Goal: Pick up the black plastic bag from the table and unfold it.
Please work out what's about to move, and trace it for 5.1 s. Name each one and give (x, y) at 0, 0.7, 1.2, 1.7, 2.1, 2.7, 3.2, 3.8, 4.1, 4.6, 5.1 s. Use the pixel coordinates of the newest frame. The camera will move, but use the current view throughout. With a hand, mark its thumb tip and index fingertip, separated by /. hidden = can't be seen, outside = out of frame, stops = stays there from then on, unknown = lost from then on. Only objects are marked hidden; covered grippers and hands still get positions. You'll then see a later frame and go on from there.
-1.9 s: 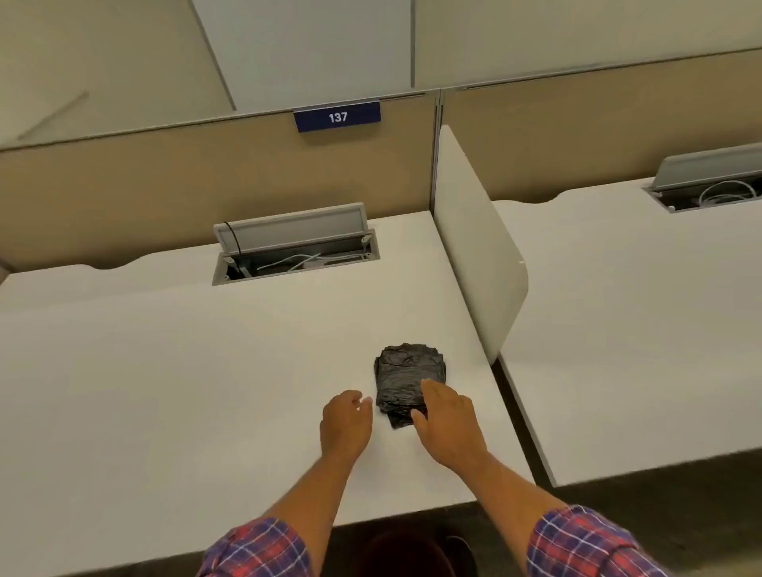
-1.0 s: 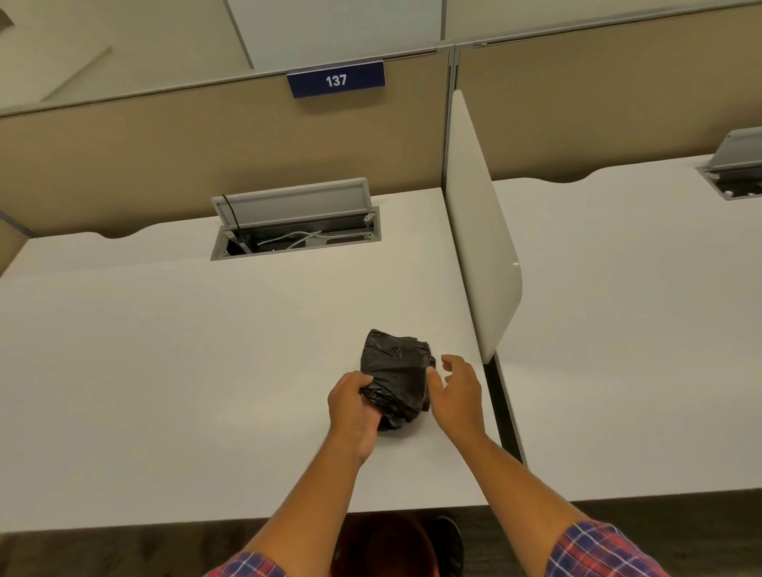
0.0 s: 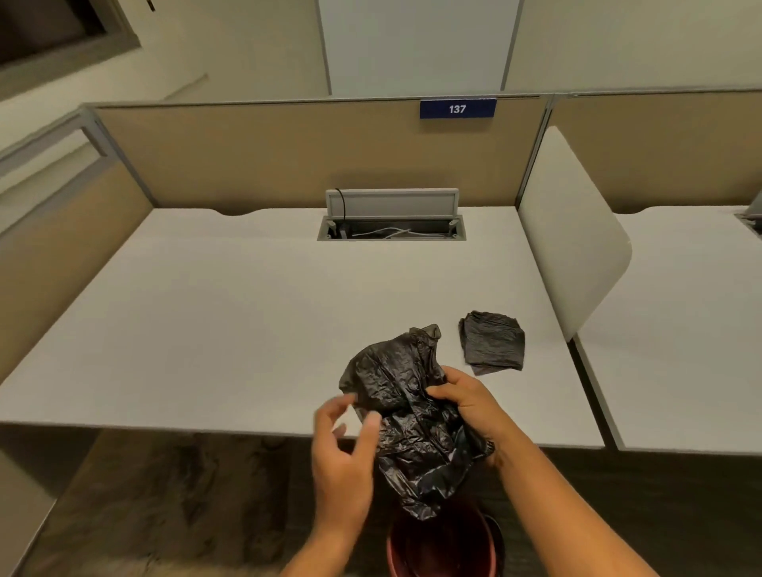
black plastic bag: (411, 419) (376, 442) (431, 452) (493, 518) (497, 527) (488, 540) (447, 536) (424, 536) outside outside outside
left hand: (376, 413)/(360, 402) (376, 449)/(373, 434) (365, 450)/(370, 439) (402, 494)/(393, 490) (450, 494)/(463, 505) (447, 525)/(460, 534) (399, 541)/(399, 534) (337, 500)/(350, 489) (387, 497)/(403, 484) (329, 536)/(346, 521) (342, 491)/(363, 461)
right hand: (427, 396)/(416, 383) (403, 431)/(405, 422) (493, 455)/(488, 445) (533, 475)/(531, 468) (522, 544)/(523, 537) (478, 495)/(496, 544) (494, 495)/(493, 511) (501, 494)/(505, 473) (416, 520)/(414, 452) (472, 468)/(455, 459) (448, 521)/(449, 443)

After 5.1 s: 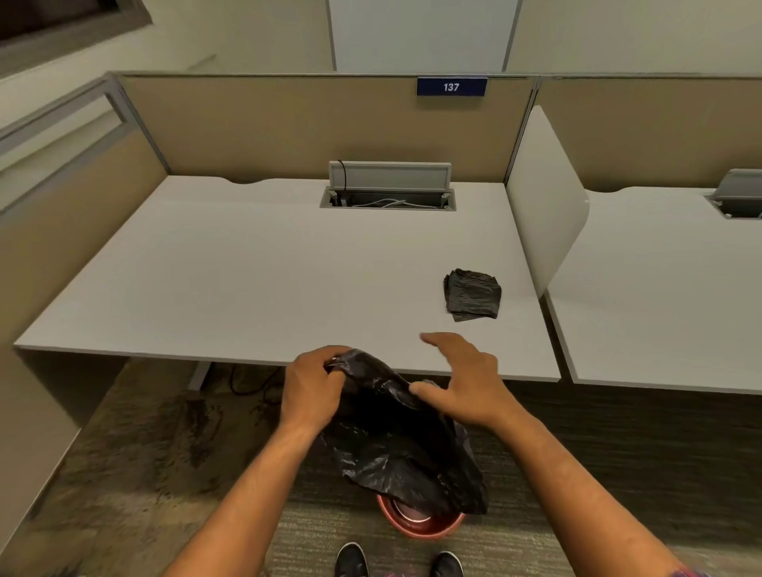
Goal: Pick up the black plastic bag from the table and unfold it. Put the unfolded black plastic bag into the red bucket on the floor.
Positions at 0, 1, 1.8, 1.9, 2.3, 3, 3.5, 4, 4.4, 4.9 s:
black plastic bag: (399, 438) (393, 449) (397, 444) (402, 444) (428, 442) (388, 466) (407, 474) (451, 467) (437, 483) (425, 477)
left hand: (335, 369)/(352, 351) (320, 395)/(333, 389) (337, 365)/(339, 364) (336, 361)/(340, 362) (368, 347)/(376, 348) (361, 370)/(372, 370) (364, 412)/(371, 407) (405, 447)/(406, 444) (388, 455)/(392, 456) (387, 437)/(386, 441)
right hand: (414, 384)/(420, 338) (484, 379)/(467, 387) (506, 406)/(494, 396) (503, 403)/(499, 385) (389, 427)/(379, 417) (411, 466)/(429, 423) (487, 464)/(473, 451) (508, 471)/(504, 453) (488, 491)/(480, 484) (471, 458)/(464, 460)

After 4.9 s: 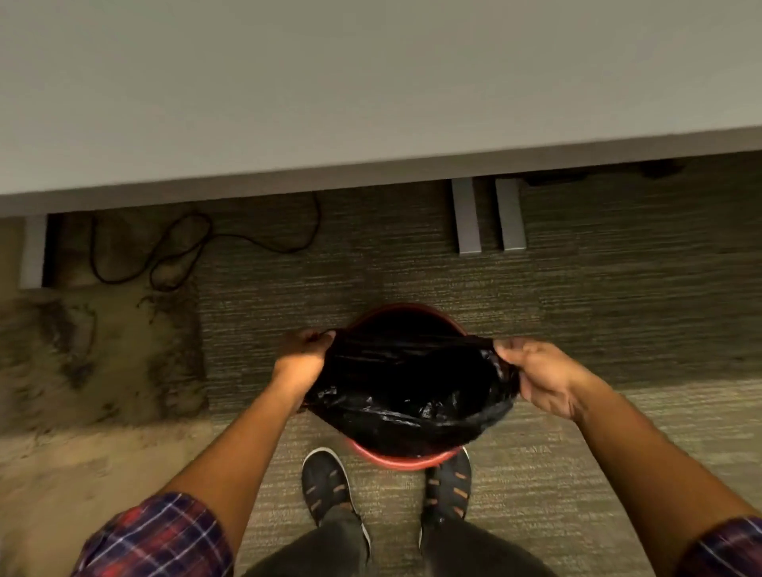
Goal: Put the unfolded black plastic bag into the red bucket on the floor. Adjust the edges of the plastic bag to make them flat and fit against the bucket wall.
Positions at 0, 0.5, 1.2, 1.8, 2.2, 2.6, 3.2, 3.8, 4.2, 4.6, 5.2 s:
black plastic bag: (411, 390) (403, 364) (408, 378) (409, 385) (415, 386) (412, 382) (405, 389) stops
red bucket: (406, 388) (406, 388) (406, 388) (406, 388) (406, 388) (406, 388) (406, 388) (406, 388) (406, 388) (345, 360) (374, 383)
left hand: (334, 331)/(334, 335) (348, 313)/(347, 318) (329, 399)/(322, 385) (331, 430)/(330, 427) (338, 428)/(337, 422) (327, 423)/(336, 411) (320, 380)/(331, 373) (326, 380)/(334, 379) (324, 385)/(332, 387) (361, 423)/(357, 423) (333, 428)/(337, 425)
right hand: (493, 347)/(480, 352) (466, 318)/(466, 326) (497, 419)/(501, 407) (469, 466)/(475, 458) (442, 479)/(440, 465) (485, 414)/(482, 410) (375, 339)/(369, 333) (361, 322)/(362, 315) (389, 301)/(398, 315) (419, 320)/(413, 300) (436, 329)/(439, 304)

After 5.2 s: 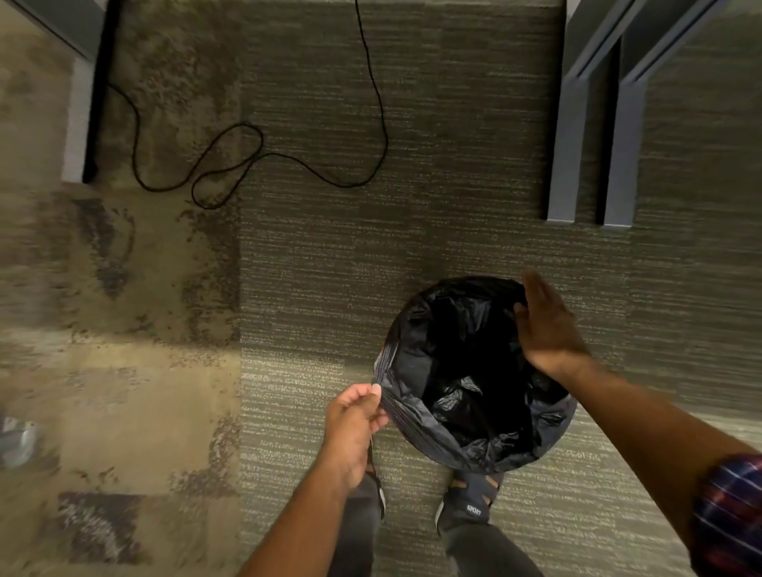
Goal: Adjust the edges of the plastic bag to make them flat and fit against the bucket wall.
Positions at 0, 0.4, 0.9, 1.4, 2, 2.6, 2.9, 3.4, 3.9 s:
black plastic bag: (474, 374) (476, 376) (478, 377) (466, 388) stops
red bucket: (474, 375) (476, 377) (477, 378) (465, 390) stops
left hand: (378, 397)/(383, 396) (381, 388)/(391, 388) (377, 403)/(383, 398) (378, 380)/(387, 370) (376, 365)/(388, 358) (385, 352)/(392, 348) (381, 354)/(387, 345) (447, 443)/(443, 406) (450, 442)/(431, 399)
right hand: (519, 308)/(527, 277) (523, 309)/(529, 286) (546, 298)/(540, 317) (527, 328)/(524, 338) (515, 321)/(512, 327) (478, 353)/(475, 355) (476, 363)/(485, 355) (441, 362)/(438, 351) (451, 418)/(447, 380)

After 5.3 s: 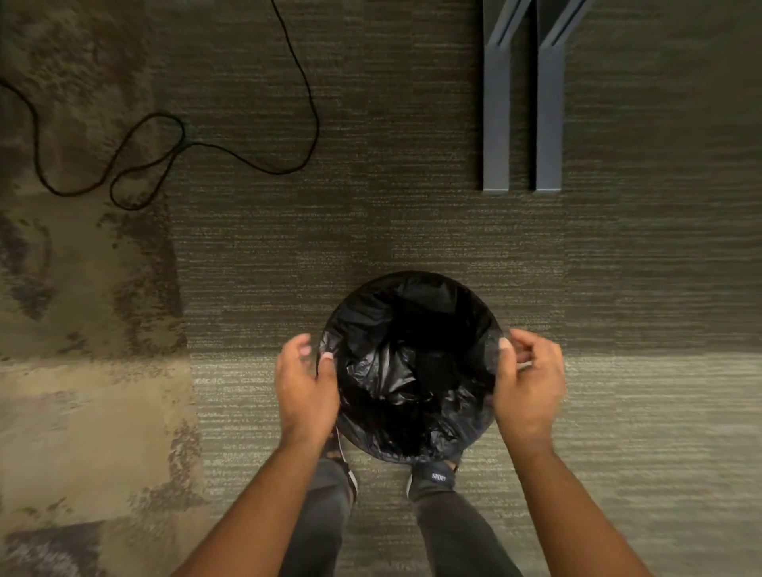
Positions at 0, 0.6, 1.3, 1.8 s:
black plastic bag: (413, 366) (414, 350) (403, 229) (406, 233)
red bucket: (413, 368) (414, 351) (403, 230) (406, 234)
left hand: (325, 356)/(312, 340) (332, 380)/(343, 365) (335, 264)/(340, 257) (332, 284)/(289, 255)
right hand: (508, 343)/(512, 335) (492, 383)/(488, 388) (478, 259)/(475, 271) (464, 259)/(512, 223)

